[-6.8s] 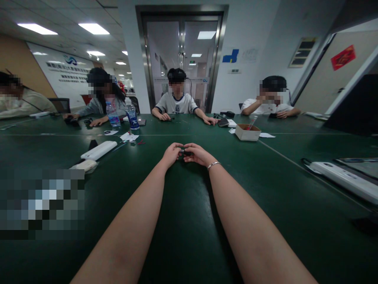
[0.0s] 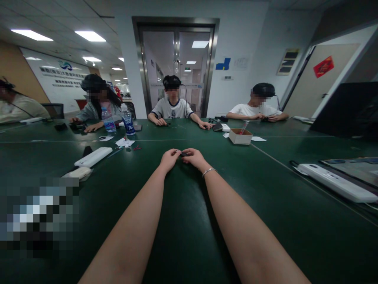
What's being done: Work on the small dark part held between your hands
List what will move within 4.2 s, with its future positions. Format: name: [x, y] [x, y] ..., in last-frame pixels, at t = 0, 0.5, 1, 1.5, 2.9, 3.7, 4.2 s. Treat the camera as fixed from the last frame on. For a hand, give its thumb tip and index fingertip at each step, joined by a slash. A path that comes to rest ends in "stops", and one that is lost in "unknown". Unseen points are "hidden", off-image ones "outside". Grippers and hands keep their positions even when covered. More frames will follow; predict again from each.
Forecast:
right hand: [182, 159]/[182, 153] [186, 153]/[187, 151] [186, 152]/[186, 152] [185, 154]/[186, 152] [185, 155]/[186, 152] [186, 150]/[186, 153] [185, 155]/[186, 152]

